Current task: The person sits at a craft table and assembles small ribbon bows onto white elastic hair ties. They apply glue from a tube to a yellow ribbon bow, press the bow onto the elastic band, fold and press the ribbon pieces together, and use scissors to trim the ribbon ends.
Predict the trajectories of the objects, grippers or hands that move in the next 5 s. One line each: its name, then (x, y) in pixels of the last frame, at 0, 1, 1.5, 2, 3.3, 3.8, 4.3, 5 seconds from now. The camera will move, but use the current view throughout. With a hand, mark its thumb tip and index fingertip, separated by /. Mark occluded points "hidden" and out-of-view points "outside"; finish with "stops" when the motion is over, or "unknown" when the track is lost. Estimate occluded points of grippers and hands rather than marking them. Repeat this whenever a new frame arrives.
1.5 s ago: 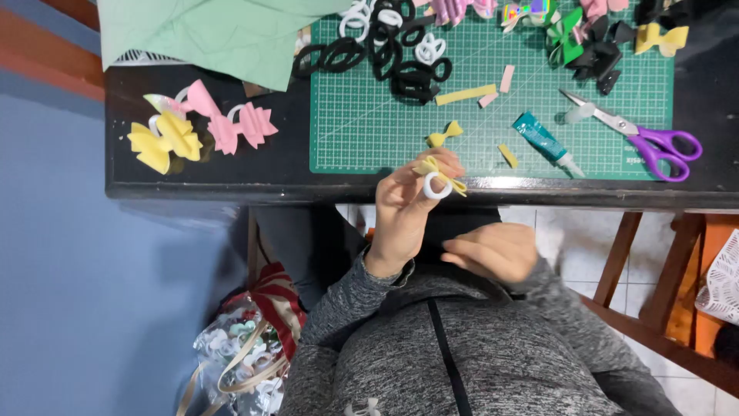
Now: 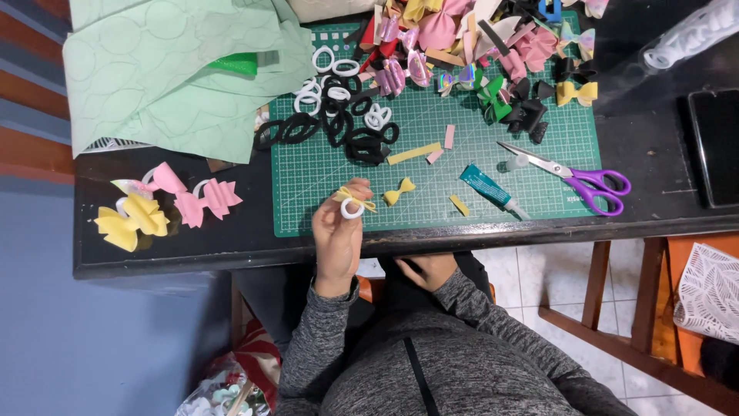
small yellow bow on white hair tie: (353, 203) (337, 204) (331, 207) (329, 201) (344, 198) (350, 196) stops
left hand: (358, 209)/(363, 197) (341, 210)/(346, 197) (338, 211)/(342, 202) (333, 203)/(338, 193) (348, 203)/(354, 194) (352, 202)/(359, 191) stops
right hand: (401, 263)/(399, 250) (400, 273)/(397, 264) (395, 266)/(397, 245) (384, 250)/(384, 240) (430, 271)/(429, 255) (439, 282)/(439, 264) (447, 286)/(448, 268) (453, 282)/(455, 262)

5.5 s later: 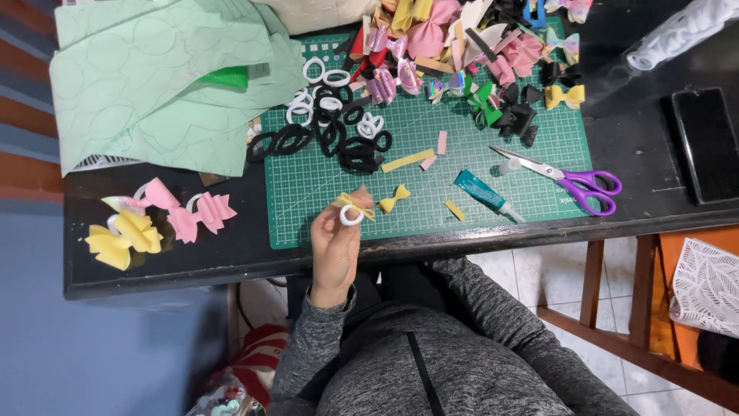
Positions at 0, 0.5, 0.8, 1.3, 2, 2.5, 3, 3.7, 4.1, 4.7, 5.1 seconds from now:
small yellow bow on white hair tie: (353, 210) (392, 197) (398, 204) (379, 200) (372, 199) (376, 204) (381, 207) stops
left hand: (358, 218)/(362, 203) (393, 207)/(396, 188) (402, 212)/(405, 203) (382, 210)/(386, 199) (376, 208)/(380, 194) (378, 208)/(387, 200) (381, 213)/(389, 202) (382, 215)/(388, 213) stops
right hand: (454, 288)/(456, 268) (448, 300)/(448, 278) (447, 300)/(447, 278) (395, 254)/(398, 236) (431, 301)/(421, 286) (397, 217)/(405, 196) (398, 219)/(407, 202) stops

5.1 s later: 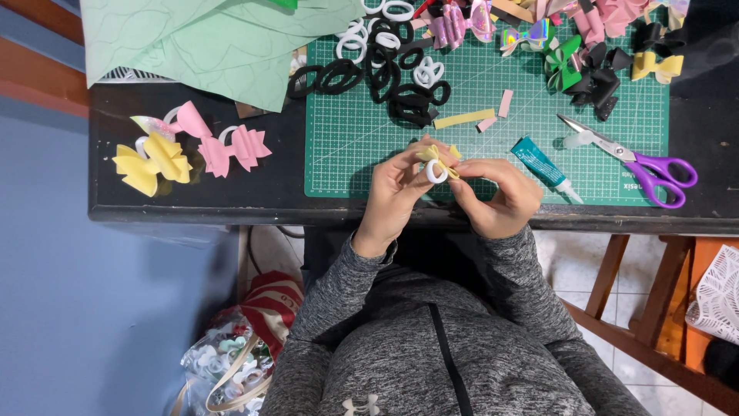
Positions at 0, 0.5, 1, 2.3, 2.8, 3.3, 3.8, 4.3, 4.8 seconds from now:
small yellow bow on white hair tie: (439, 168) (439, 168) (436, 159) (435, 160) (437, 167) (451, 190) (450, 192) (460, 187) (450, 182)
left hand: (440, 176)/(447, 171) (439, 175)/(447, 171) (436, 168)/(446, 157) (438, 168)/(448, 154) (439, 176)/(446, 173) (452, 202)/(458, 176) (452, 201)/(455, 179) (462, 189)/(462, 175) (450, 177)/(453, 166)
right hand: (453, 176)/(466, 165) (453, 176)/(465, 165) (499, 174)/(508, 165) (486, 162)/(498, 150) (452, 178)/(470, 165) (468, 190)/(485, 181) (464, 191)/(481, 189) (451, 204)/(471, 190) (451, 218)/(462, 201)

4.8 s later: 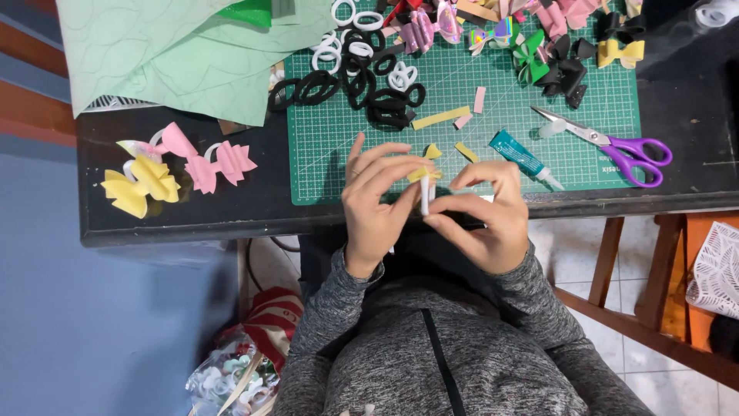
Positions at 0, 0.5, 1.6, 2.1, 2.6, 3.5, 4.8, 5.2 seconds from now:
small yellow bow on white hair tie: (425, 184) (432, 192) (439, 184) (263, 173) (270, 175) stops
small yellow ribbon bow: (430, 154) (430, 154) (430, 154) (430, 154) (430, 154) (420, 164) stops
teal glue tube: (523, 158) (523, 158) (523, 158) (523, 158) (523, 158) (512, 149) (511, 144) (475, 144)
left hand: (425, 179)/(425, 168) (441, 193)/(436, 177) (424, 196)/(425, 169) (267, 182)/(249, 175) (319, 192)/(292, 179) (416, 172)/(412, 158) (475, 230)/(433, 166) (472, 224)/(435, 168)
right hand: (430, 219)/(438, 202) (447, 210)/(464, 181) (450, 194)/(475, 163) (520, 173)/(538, 165) (534, 168)/(540, 165) (521, 155)/(524, 149) (520, 143)/(509, 138) (475, 141)/(477, 142)

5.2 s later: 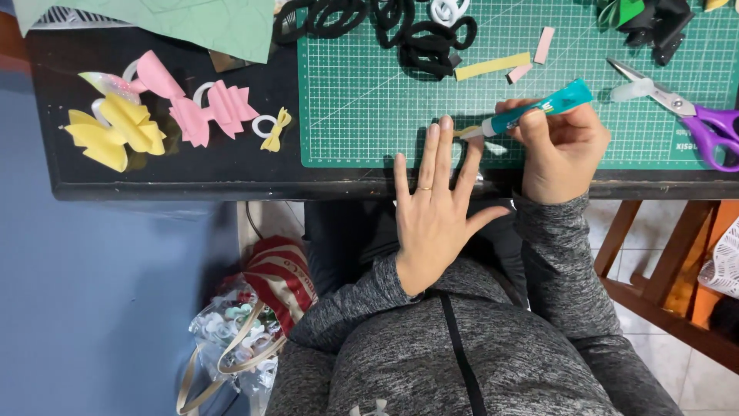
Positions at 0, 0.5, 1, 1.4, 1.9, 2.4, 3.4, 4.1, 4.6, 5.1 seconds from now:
teal glue tube: (531, 111) (519, 107) (514, 107) (512, 106) (511, 108) (510, 111) (513, 116) (582, 104) (583, 98) (625, 99)
left hand: (509, 208)/(475, 137) (507, 207)/(473, 136) (505, 206)/(473, 136) (504, 206)/(474, 135) (503, 206)/(474, 136) (503, 207)/(474, 137) (502, 211)/(475, 139) (507, 212)/(479, 140) (441, 112)/(430, 99) unknown
right hand: (533, 107)/(533, 107) (519, 106)/(523, 107) (515, 107)/(518, 109) (513, 107)/(517, 107) (513, 107)/(514, 113) (513, 112)/(516, 118) (520, 118)/(529, 124) (604, 103)/(619, 78) (606, 104)/(620, 85) (618, 119)/(631, 113)

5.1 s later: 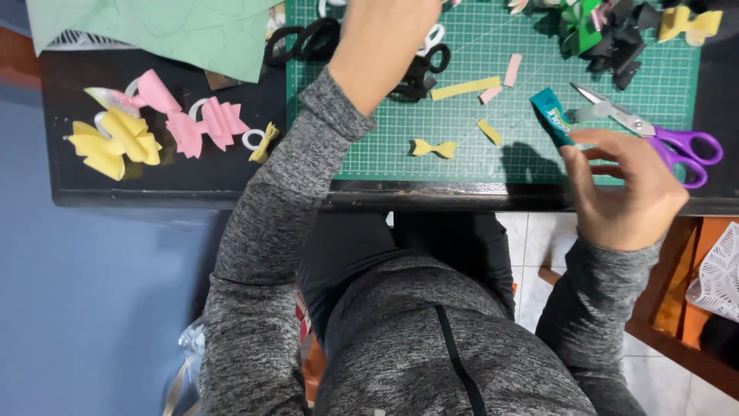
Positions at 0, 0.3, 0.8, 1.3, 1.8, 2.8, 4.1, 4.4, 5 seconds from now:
white elastic hair tie: hidden hidden (445, 42) (469, 94) (468, 134) (463, 170) (433, 154) (431, 149) (426, 145)
right hand: (572, 139)/(582, 134) (540, 140)/(549, 137) (508, 119)/(511, 117) (466, 103)/(478, 93) (471, 133)/(486, 127) (460, 166)/(486, 159) (440, 154)/(460, 137) (437, 148)/(458, 137) (433, 146)/(453, 133)

